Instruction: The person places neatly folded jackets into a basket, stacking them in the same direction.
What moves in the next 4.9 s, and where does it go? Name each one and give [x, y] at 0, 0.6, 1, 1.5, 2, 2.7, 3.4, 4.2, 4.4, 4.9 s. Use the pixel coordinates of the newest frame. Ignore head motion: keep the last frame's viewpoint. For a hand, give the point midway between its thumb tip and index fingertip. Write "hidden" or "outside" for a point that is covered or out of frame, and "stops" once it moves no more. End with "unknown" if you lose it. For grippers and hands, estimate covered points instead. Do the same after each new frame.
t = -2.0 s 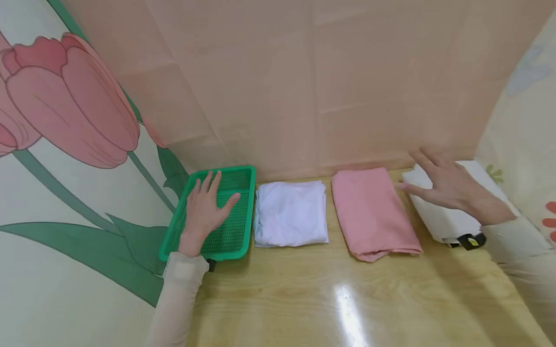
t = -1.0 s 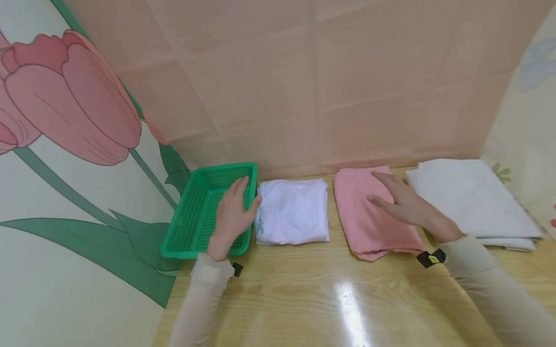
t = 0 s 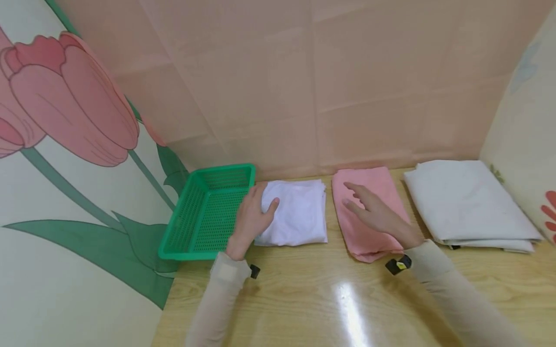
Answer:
folded pale lavender jacket: [292, 212] [292, 212] [292, 212] [292, 212] [292, 213] [297, 216] [302, 219] [298, 204] [291, 200] [261, 195]
left hand: [282, 191] [289, 199] [289, 203] [283, 210] [284, 211] [291, 213] [296, 215] [288, 196] [277, 190] [245, 187]
right hand: [355, 192] [341, 200] [332, 204] [324, 205] [322, 206] [325, 209] [331, 209] [331, 194] [324, 188] [297, 182]

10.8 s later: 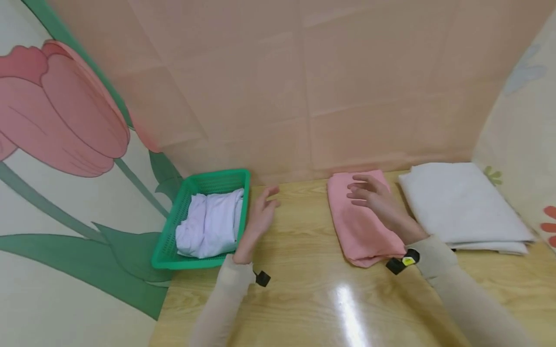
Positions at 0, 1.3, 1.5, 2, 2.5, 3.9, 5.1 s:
folded pink jacket: [367, 217] [367, 217] [367, 217] [367, 217] [367, 221] [364, 224] [339, 216]
left hand: [289, 194] [329, 201] [333, 201] [343, 205] [355, 211] [351, 214] [323, 200]
right hand: [363, 182] [405, 190] [407, 191] [404, 195] [397, 201] [387, 207] [364, 194]

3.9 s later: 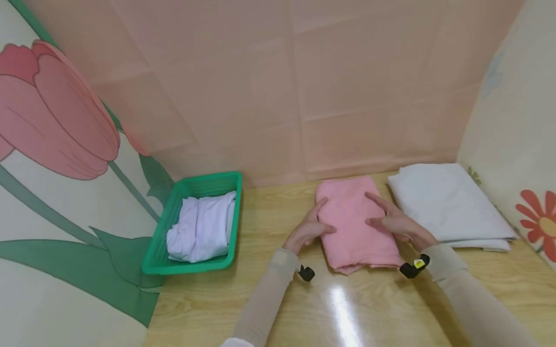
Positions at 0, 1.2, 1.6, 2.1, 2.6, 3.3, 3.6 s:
folded pink jacket: [355, 224] [331, 216] [319, 211] [292, 209] [264, 205] [224, 204] [216, 205]
left hand: [342, 214] [316, 201] [303, 195] [279, 190] [250, 187] [210, 189] [201, 190]
right hand: [377, 207] [354, 194] [344, 189] [319, 183] [292, 179] [253, 180] [242, 180]

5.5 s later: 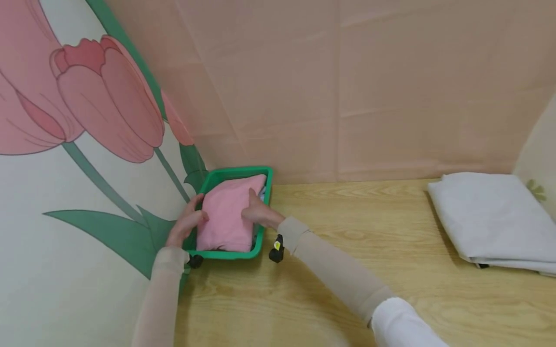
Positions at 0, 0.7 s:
left hand: [214, 204] [220, 193]

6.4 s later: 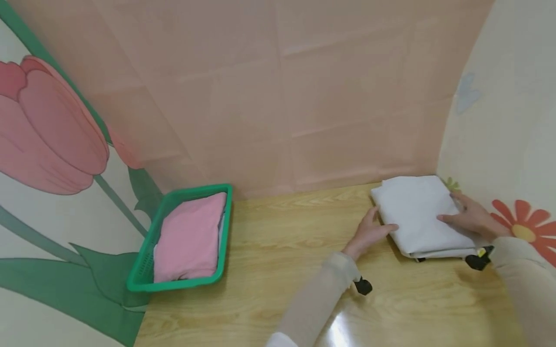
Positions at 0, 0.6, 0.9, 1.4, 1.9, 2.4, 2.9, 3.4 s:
left hand: [399, 214] [406, 220] [407, 223] [406, 223] [406, 225] [407, 226] [405, 228] [398, 220]

